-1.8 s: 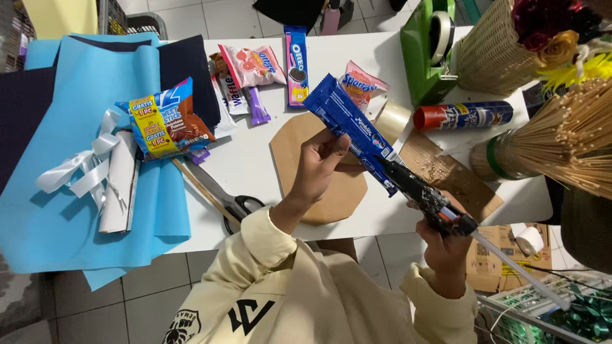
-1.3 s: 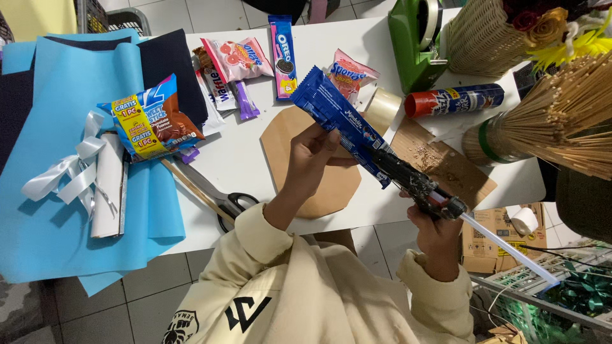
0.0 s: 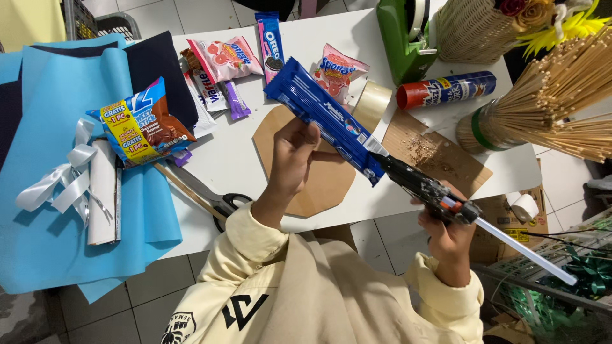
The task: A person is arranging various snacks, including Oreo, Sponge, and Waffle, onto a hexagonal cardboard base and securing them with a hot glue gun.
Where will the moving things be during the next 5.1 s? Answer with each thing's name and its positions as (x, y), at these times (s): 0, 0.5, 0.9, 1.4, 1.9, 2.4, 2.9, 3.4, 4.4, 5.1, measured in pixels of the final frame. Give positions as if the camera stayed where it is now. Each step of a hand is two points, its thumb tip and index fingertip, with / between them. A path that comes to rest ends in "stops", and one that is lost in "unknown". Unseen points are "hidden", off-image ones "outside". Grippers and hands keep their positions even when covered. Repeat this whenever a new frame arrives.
blue and pink Oreo pack: (325, 118) (317, 118) (326, 129) (329, 134) (312, 125) (319, 130) (325, 130) (326, 129) (311, 125) (303, 122)
black hot glue gun: (427, 190) (430, 195) (424, 189) (425, 194) (430, 206) (423, 203) (417, 203) (427, 206) (426, 200) (427, 200)
left hand: (318, 121)/(328, 120) (307, 121)/(320, 113) (315, 131)/(327, 127) (320, 136)/(333, 129) (299, 126)/(315, 113) (308, 136)/(320, 127) (312, 136)/(326, 128) (316, 133)/(330, 127) (302, 130)/(316, 119) (293, 126)/(308, 116)
right hand: (416, 210)/(419, 203) (423, 214)/(430, 218) (417, 206)/(423, 204) (420, 211)/(426, 209) (429, 224)/(433, 223) (421, 221)/(425, 217) (413, 218)/(414, 208) (417, 223)/(421, 210) (426, 217)/(433, 216) (427, 220)/(437, 218)

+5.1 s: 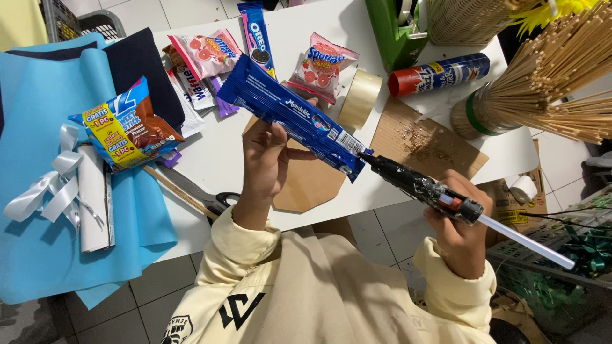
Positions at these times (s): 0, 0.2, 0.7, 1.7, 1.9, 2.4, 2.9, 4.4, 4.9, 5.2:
blue and pink Oreo pack: (292, 115) (297, 115) (305, 117) (287, 122) (283, 129) (316, 130) (327, 127) (330, 165) (330, 144) (328, 153)
black hot glue gun: (424, 189) (424, 200) (426, 196) (438, 151) (435, 152) (402, 161) stops
brown polygonal cardboard base: (295, 160) (295, 160) (295, 160) (295, 160) (295, 160) (295, 160) (295, 160) (268, 161) stops
left hand: (281, 119)/(296, 108) (279, 117)/(295, 108) (287, 123)/(298, 114) (271, 134)/(275, 93) (271, 144)/(276, 102) (319, 136)/(295, 116) (327, 155)/(272, 105) (268, 218)/(247, 170) stops
right hand: (424, 209)/(435, 207) (426, 214)/(431, 212) (426, 214)/(433, 213) (451, 166)/(444, 178) (445, 163)/(446, 175) (404, 166)/(406, 154) (355, 125)/(367, 121) (361, 139)/(369, 149) (363, 120)/(363, 121) (351, 125)/(355, 129)

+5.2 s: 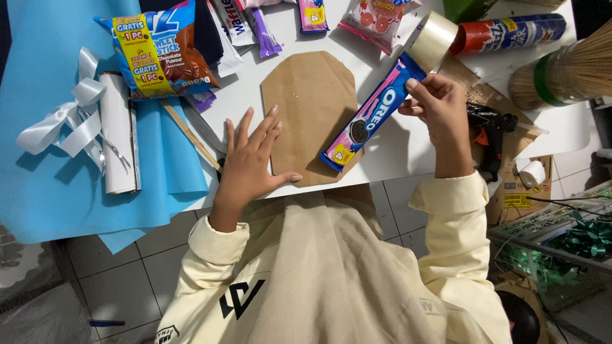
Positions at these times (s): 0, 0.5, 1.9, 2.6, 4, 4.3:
blue and pink Oreo pack: (373, 113) (342, 111) (339, 109) (340, 105) (344, 112) (345, 113)
brown polygonal cardboard base: (310, 118) (290, 112) stops
left hand: (303, 180)/(281, 126) (288, 170)/(263, 124) (290, 168)/(261, 121) (291, 167)/(263, 122) stops
right hand: (407, 82)/(408, 87) (365, 73)/(365, 77) (363, 73)/(371, 61) (315, 151)/(321, 114) (316, 165)/(319, 123) (327, 172)/(316, 159)

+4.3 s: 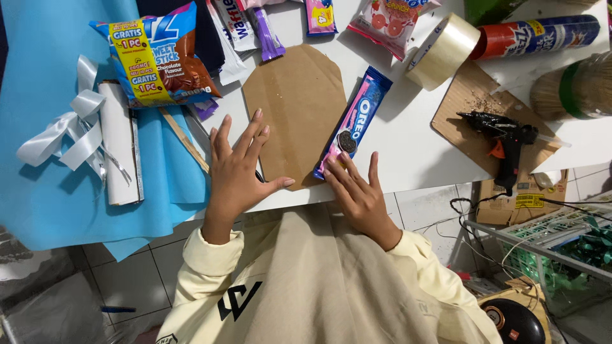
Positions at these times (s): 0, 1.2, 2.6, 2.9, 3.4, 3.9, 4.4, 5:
blue and pink Oreo pack: (352, 124) (353, 129) (353, 139) stops
white and brown Waffle pack: (235, 22) (235, 22) (240, 14) (235, 5) (295, 91) (348, 99) (358, 86) (352, 91)
left hand: (295, 181)/(270, 131) (296, 183)/(271, 131) (294, 186)/(270, 129) (295, 187)/(269, 132) (289, 105)/(285, 88) (339, 98)/(346, 82) (349, 105)/(361, 77) (315, 122)/(313, 91)
right hand: (331, 185)/(320, 172) (335, 152)/(351, 108) outside outside (309, 153)/(330, 140) (337, 158)/(333, 128) (338, 159)/(341, 120) (339, 143)/(345, 115)

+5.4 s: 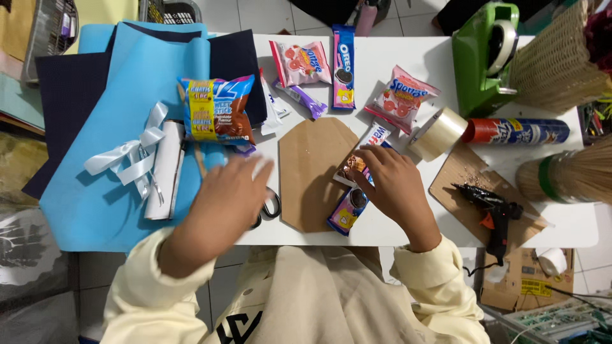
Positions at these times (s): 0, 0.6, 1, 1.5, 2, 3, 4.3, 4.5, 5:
small purple snack bar: (303, 98) (290, 96) (308, 147) (357, 126) (358, 134) (359, 129) stops
left hand: (269, 192)/(272, 166) (269, 206)/(272, 189) (297, 144)/(288, 121) (334, 157)/(323, 140) (350, 180)/(347, 148) (353, 178)/(359, 140) (341, 163)/(354, 145) (343, 162)/(353, 143) (348, 165)/(355, 136)
right hand: (353, 174)/(355, 155) (309, 109)/(310, 96) (324, 160)/(307, 156) (364, 110)/(373, 101) (374, 116)/(377, 106) (361, 163)/(362, 143) (347, 184)/(357, 160) (347, 183)/(354, 162) (348, 181)/(352, 163)

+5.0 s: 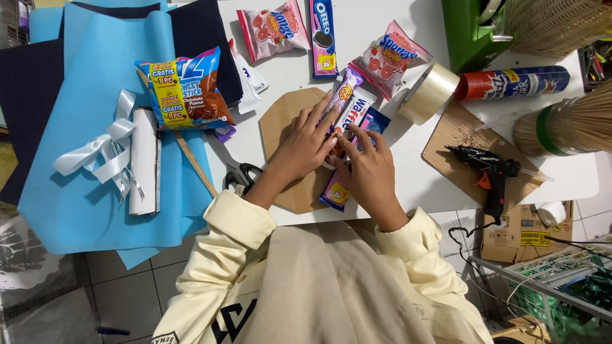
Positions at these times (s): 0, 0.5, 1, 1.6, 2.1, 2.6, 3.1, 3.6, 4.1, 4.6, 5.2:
white and brown Waffle pack: (348, 126) (331, 135) stops
small purple snack bar: (341, 97) (342, 96) (345, 96) (335, 99) (323, 97) stops
white and red Enaak packet: (248, 80) (248, 80) (248, 80) (248, 80) (248, 80) (253, 75) (244, 54) (236, 35) (293, 75) (303, 95) (303, 93)
left hand: (334, 138)/(339, 105) (334, 143)/(338, 110) (322, 140)/(331, 102) (336, 143)/(330, 105) (336, 145)/(331, 118) (337, 148)/(331, 119) (344, 148)/(337, 126) (342, 152)/(339, 111) (289, 99)/(266, 76) (293, 104)/(283, 106) (299, 110)/(280, 91)
right hand: (336, 155)/(338, 135) (396, 96)/(380, 77) (338, 111)/(335, 98) (341, 102)/(332, 92) (279, 51)/(284, 63) (259, 86)/(280, 70) (263, 61)/(263, 57) (273, 19)/(263, 8) (274, 36)/(272, 31) (332, 73)/(328, 73) (332, 107)/(334, 97)

